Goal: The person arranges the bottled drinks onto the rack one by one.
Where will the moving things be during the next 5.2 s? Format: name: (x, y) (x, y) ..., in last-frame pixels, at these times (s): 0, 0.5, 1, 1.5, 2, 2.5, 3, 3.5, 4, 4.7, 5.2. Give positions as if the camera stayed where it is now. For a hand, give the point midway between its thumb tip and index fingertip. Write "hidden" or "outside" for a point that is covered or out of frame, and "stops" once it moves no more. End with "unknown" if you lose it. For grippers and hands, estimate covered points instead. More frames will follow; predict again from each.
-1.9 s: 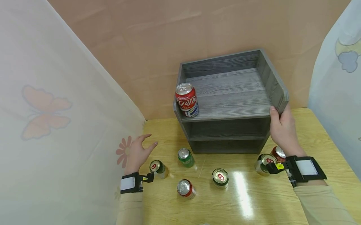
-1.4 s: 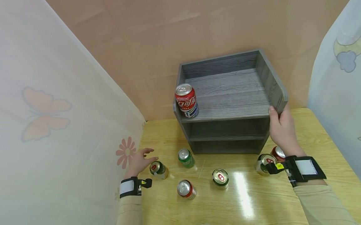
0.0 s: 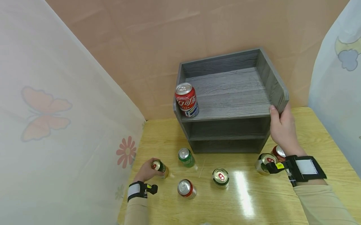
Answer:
green and gold can: (161, 169) (161, 168) (159, 165) (159, 158) (160, 152) (163, 148) (165, 144) (169, 147) (176, 147) (192, 143) (199, 140)
left hand: (164, 170) (163, 169) (160, 164) (161, 157) (162, 151) (166, 148) (169, 146) (174, 148) (181, 150) (197, 146) (204, 142)

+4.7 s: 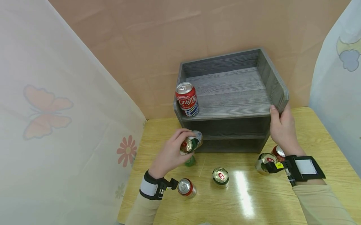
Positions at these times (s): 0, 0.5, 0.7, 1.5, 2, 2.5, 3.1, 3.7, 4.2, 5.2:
green and gold can: (192, 142) (199, 139) (200, 138) (201, 132) (202, 130) stops
left hand: (197, 145) (204, 141) (205, 139) (205, 133) (205, 130) (206, 127) (205, 125) (204, 126) (202, 125) (205, 126)

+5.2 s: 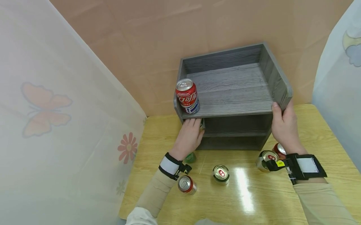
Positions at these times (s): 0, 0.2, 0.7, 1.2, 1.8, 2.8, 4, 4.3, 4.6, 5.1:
left hand: (206, 124) (206, 127) (202, 132) (184, 135) (180, 136) (190, 150) (193, 153) (192, 153) (192, 155) (192, 157)

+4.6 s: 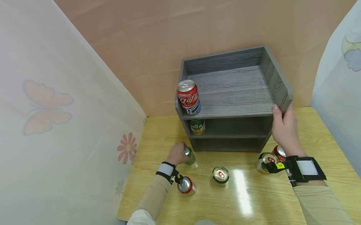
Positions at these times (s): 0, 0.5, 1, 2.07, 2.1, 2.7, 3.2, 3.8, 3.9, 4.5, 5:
small green soda can: (190, 156) (191, 157) (194, 158) (204, 152) (204, 152) (204, 150) (205, 147) (206, 145) (206, 145) (207, 145) hidden
left hand: (192, 156) (192, 158) (196, 161) (206, 154) (206, 154) (207, 151) (208, 148) (207, 145) (207, 144) (209, 145) (212, 146)

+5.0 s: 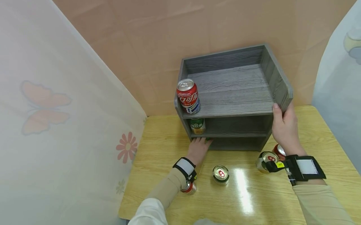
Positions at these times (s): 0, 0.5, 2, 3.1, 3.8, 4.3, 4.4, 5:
red cola can: (189, 187) (189, 187) (189, 187) (189, 187) (191, 188) (192, 186) (193, 184) (194, 176)
left hand: (213, 145) (212, 145) (216, 151) (197, 191) (192, 194) (195, 191) (196, 190) (199, 177)

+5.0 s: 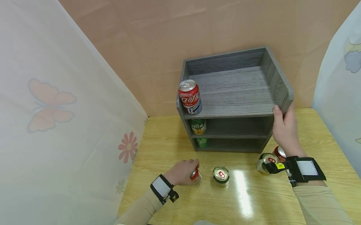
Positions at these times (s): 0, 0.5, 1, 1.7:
red cola can: (195, 176) (198, 162) (199, 150) (205, 133)
left hand: (199, 177) (202, 163) (204, 152) (209, 135)

